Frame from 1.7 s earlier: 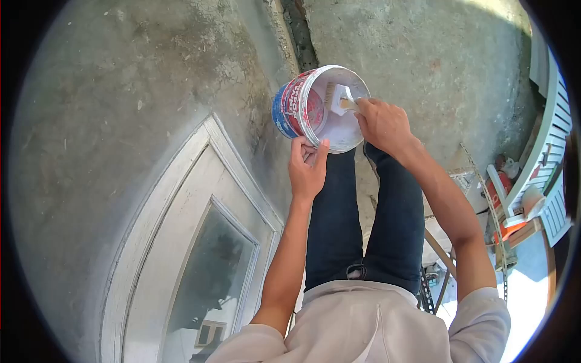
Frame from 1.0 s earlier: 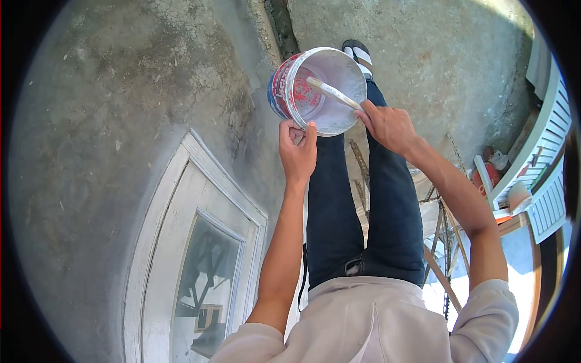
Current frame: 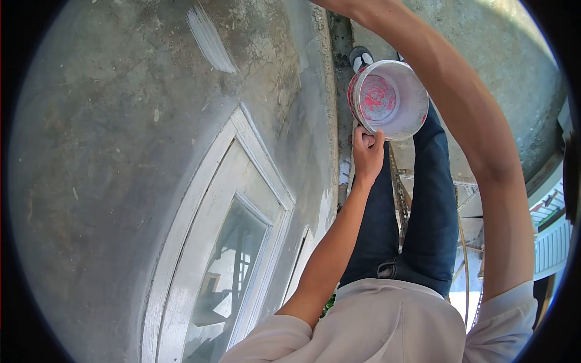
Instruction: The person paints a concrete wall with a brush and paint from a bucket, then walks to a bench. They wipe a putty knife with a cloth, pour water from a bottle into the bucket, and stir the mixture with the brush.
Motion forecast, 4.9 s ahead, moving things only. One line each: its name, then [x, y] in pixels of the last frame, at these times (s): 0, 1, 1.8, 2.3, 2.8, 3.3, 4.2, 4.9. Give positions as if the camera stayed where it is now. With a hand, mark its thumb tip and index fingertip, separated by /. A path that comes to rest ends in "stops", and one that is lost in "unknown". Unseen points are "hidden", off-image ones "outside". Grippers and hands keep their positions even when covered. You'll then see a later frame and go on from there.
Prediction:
red and blue paint bucket: [388, 100] [389, 101] [381, 120] [379, 112] [380, 116] [386, 116] stops
white paintbrush: [327, 92] [281, 121] [274, 85] [287, 140] [300, 159] [286, 94] [302, 139] [297, 141]
left hand: [380, 130]/[374, 132] [371, 135]/[366, 138] [375, 145]/[370, 147] [375, 148]/[368, 140] [378, 151]/[366, 141] [377, 146]/[371, 146] [379, 144]/[370, 144] [383, 146]/[370, 136]
right hand: outside [308, 114]/[309, 101] [304, 88]/[307, 76] [314, 140]/[317, 133] [322, 150]/[323, 145] [317, 104]/[317, 98] [322, 134]/[324, 129] [322, 137]/[324, 132]

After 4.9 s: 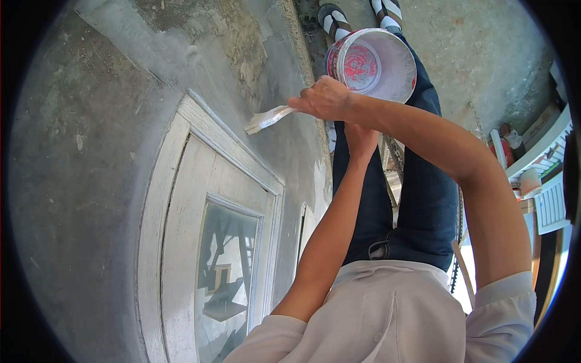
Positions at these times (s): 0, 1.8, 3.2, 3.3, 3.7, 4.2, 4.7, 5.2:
red and blue paint bucket: [370, 67] hidden [381, 49] [384, 36] [377, 54] [370, 62] [370, 56] [369, 58]
white paintbrush: [270, 118] hidden outside [216, 44] outside outside [263, 108] [245, 76]

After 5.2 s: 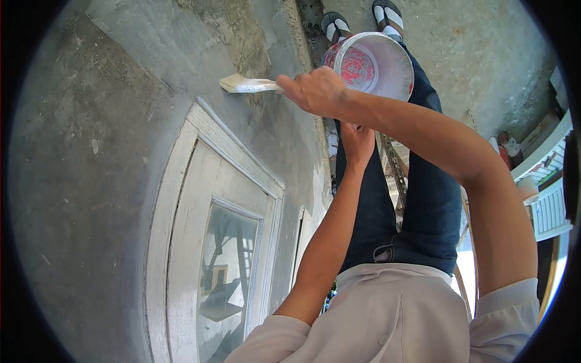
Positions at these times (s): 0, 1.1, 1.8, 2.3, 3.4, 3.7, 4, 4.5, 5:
red and blue paint bucket: [369, 70] [376, 75] [360, 73] [361, 66] [373, 83] [370, 89] [362, 88] [361, 92] [364, 81]
white paintbrush: [251, 85] [253, 76] [353, 23] [371, 47] [296, 27] [265, 70] [257, 29] [259, 36] [276, 91]
left hand: [371, 113]/[360, 105] [371, 115]/[362, 116] [356, 110]/[347, 111] [369, 113]/[353, 111] [369, 117]/[360, 117] [366, 120]/[358, 117] [360, 119]/[351, 117] stops
right hand: [286, 94]/[294, 85] [284, 80]/[294, 71] [400, 50]/[401, 47] [394, 69]/[390, 61] [338, 28]/[336, 21] [282, 58]/[287, 50] [286, 33]/[294, 29] [284, 38]/[293, 33] [295, 78]/[298, 70]

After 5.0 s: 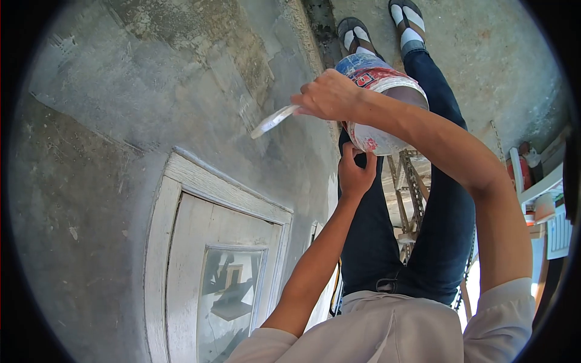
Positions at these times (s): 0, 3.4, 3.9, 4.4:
white paintbrush: [274, 120] [201, 64] [217, 78] outside
right hand: [295, 104]/[300, 92] [235, 50]/[248, 32] [257, 69]/[271, 53] outside

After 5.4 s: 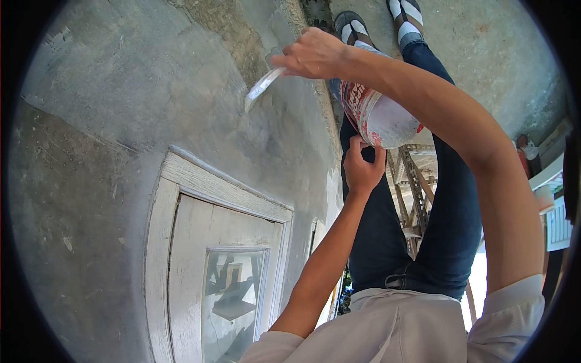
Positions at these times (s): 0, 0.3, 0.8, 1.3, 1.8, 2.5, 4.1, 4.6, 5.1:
red and blue paint bucket: [378, 103] [379, 96] [382, 100] [384, 104] [394, 96] [388, 90] [394, 85] [386, 87] hidden
white paintbrush: [262, 86] [261, 71] [260, 48] [274, 41] [284, 60] [280, 52] [282, 88] [265, 56] hidden
left hand: [378, 142]/[368, 138] [378, 143]/[368, 139] [387, 146]/[377, 142] [394, 149]/[384, 143] [394, 151]/[384, 146] [391, 142]/[380, 139] [396, 132]/[386, 129] [395, 131]/[386, 129] unknown
right hand: [282, 74]/[284, 61] outside [283, 40]/[287, 28] [297, 49]/[302, 47] [299, 54]/[300, 49] [301, 51]/[301, 47] [299, 84]/[303, 75] [292, 59]/[298, 54] unknown

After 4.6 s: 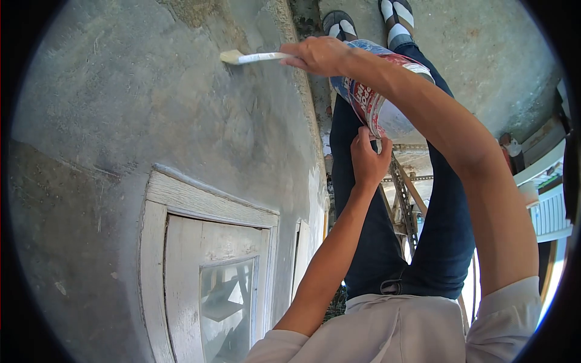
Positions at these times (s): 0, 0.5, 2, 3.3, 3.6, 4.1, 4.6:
white paintbrush: [252, 57] hidden hidden outside [279, 71] [254, 27] [265, 42]

